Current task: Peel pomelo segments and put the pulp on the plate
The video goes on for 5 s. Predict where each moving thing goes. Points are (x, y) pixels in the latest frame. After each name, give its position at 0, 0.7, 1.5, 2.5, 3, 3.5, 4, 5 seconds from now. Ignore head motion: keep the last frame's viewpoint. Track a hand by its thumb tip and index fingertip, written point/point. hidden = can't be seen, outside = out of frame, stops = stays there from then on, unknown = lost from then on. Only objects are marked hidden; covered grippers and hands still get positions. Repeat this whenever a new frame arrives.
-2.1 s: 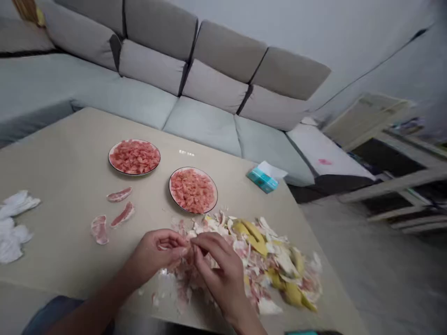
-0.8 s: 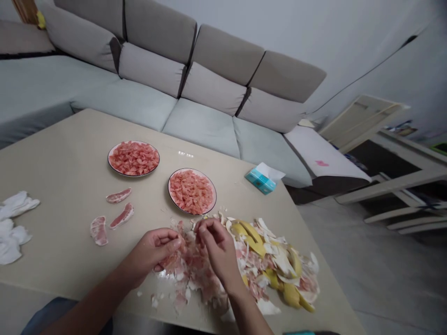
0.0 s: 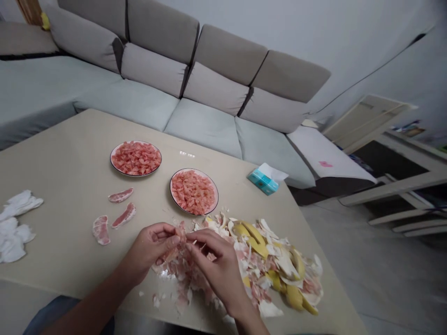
pink pomelo segment: (176, 244) (179, 251) (179, 251) (180, 252) (193, 193) (196, 197) (202, 195) (190, 241)
left hand: (182, 238)/(179, 239) (187, 244)/(182, 245) (184, 240)/(184, 245) (186, 246)/(186, 247) (202, 194)/(200, 195) (211, 190)/(207, 191) (217, 191)/(212, 185) (193, 251)/(191, 231)
right hand: (189, 242)/(184, 239) (191, 248)/(186, 254) (189, 241)/(191, 249) (193, 253)/(190, 257) (223, 245)/(224, 255) (213, 254)/(207, 246) (215, 246)/(213, 256) (203, 255)/(196, 248)

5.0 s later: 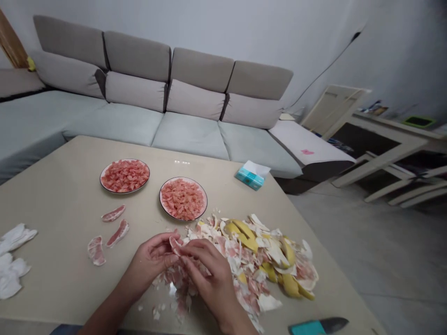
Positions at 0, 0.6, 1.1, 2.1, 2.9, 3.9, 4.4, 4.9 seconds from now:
pink pomelo segment: (176, 246) (180, 248) (181, 248) (171, 242) (193, 232) outside outside (180, 231)
left hand: (179, 255)/(178, 236) (181, 259)/(181, 238) (181, 259)/(183, 238) (174, 243)/(174, 232) (157, 226)/(172, 230) outside/(171, 322) outside (185, 234)/(183, 226)
right hand: (187, 257)/(180, 251) (192, 260)/(187, 262) (185, 255)/(185, 254) (197, 252)/(194, 259) (201, 238)/(199, 238) outside/(165, 319) outside (183, 237)/(181, 234)

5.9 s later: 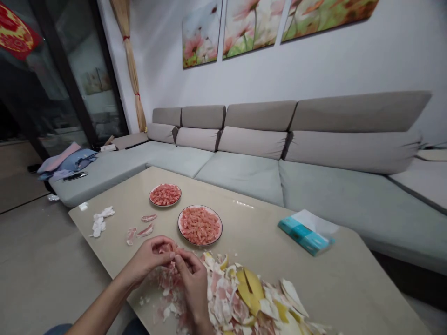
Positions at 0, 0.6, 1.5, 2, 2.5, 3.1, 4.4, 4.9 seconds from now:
pink pomelo segment: (170, 249) (174, 245) (183, 246) (181, 244) (177, 243) (176, 242) (180, 246) (176, 243)
left hand: (177, 253)/(176, 250) (179, 248)/(179, 244) (184, 246)/(184, 244) (180, 242)/(182, 241) stops
right hand: (176, 254)/(174, 251) (178, 248)/(178, 247) (186, 246)/(184, 253) (189, 247)/(187, 248) (190, 246)/(187, 247) (191, 234)/(192, 230) (184, 244)/(183, 248) (189, 236)/(189, 240)

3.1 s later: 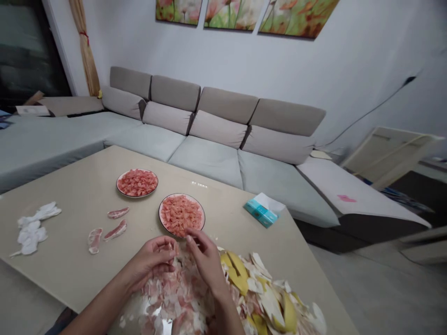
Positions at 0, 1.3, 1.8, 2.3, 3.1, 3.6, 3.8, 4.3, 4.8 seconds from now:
pink pomelo segment: (172, 249) (177, 253) (173, 251) (174, 251) (178, 254) (186, 247) (185, 246) (177, 229) (175, 227)
left hand: (178, 251)/(176, 247) (178, 254)/(179, 248) (176, 253)/(178, 248) (181, 255)/(179, 242) (181, 263)/(179, 250) (188, 251)/(187, 246) (187, 251)/(185, 245) (176, 227)/(175, 222) (173, 230)/(176, 225)
right hand: (188, 235)/(185, 229) (183, 251)/(179, 253) (187, 238)/(184, 241) (179, 254)/(179, 252) (186, 253)/(181, 255) (194, 247)/(189, 246) (192, 247)/(189, 246) (188, 226)/(186, 230) (184, 221)/(183, 220)

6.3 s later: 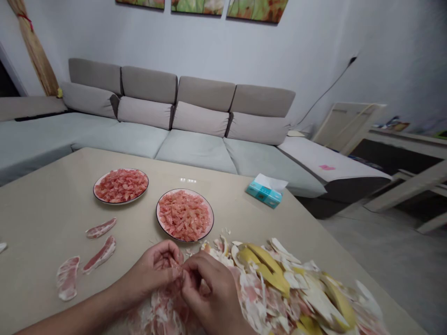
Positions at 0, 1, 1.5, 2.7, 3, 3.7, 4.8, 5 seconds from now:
pink pomelo segment: (176, 269) (177, 272) (179, 272) (182, 270) (185, 295) (179, 266) (180, 261) (180, 261)
left hand: (184, 270)/(179, 262) (187, 286)/(181, 270) (183, 283)/(183, 275) (187, 276)/(184, 264) (191, 315)/(189, 295) (187, 276)/(179, 264) (183, 267)/(177, 257) (184, 269)/(177, 257)
right hand: (189, 273)/(182, 280) (202, 277)/(203, 282) (189, 279)/(183, 275) (197, 277)/(192, 284) (199, 248)/(197, 249) (182, 276)/(184, 272) (189, 263)/(190, 260) (187, 262)/(189, 263)

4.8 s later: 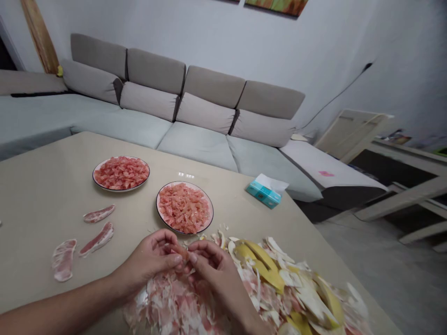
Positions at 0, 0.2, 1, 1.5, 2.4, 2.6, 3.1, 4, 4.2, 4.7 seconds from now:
left hand: (184, 257)/(177, 247) (184, 259)/(177, 248) (183, 251)/(177, 245) (189, 266)/(181, 255) (186, 262)/(180, 251) (184, 257)/(178, 249) (187, 264)/(180, 254) (181, 257)/(174, 248) (178, 257)/(172, 247) (177, 249)/(176, 248)
right hand: (190, 254)/(189, 251) (188, 253)/(188, 254) (195, 248)/(195, 250) (181, 264)/(187, 258) (191, 251)/(188, 255) (198, 246)/(196, 254) (187, 255)/(187, 257) (195, 253)/(190, 249) (194, 257)/(187, 255) (197, 260)/(191, 259)

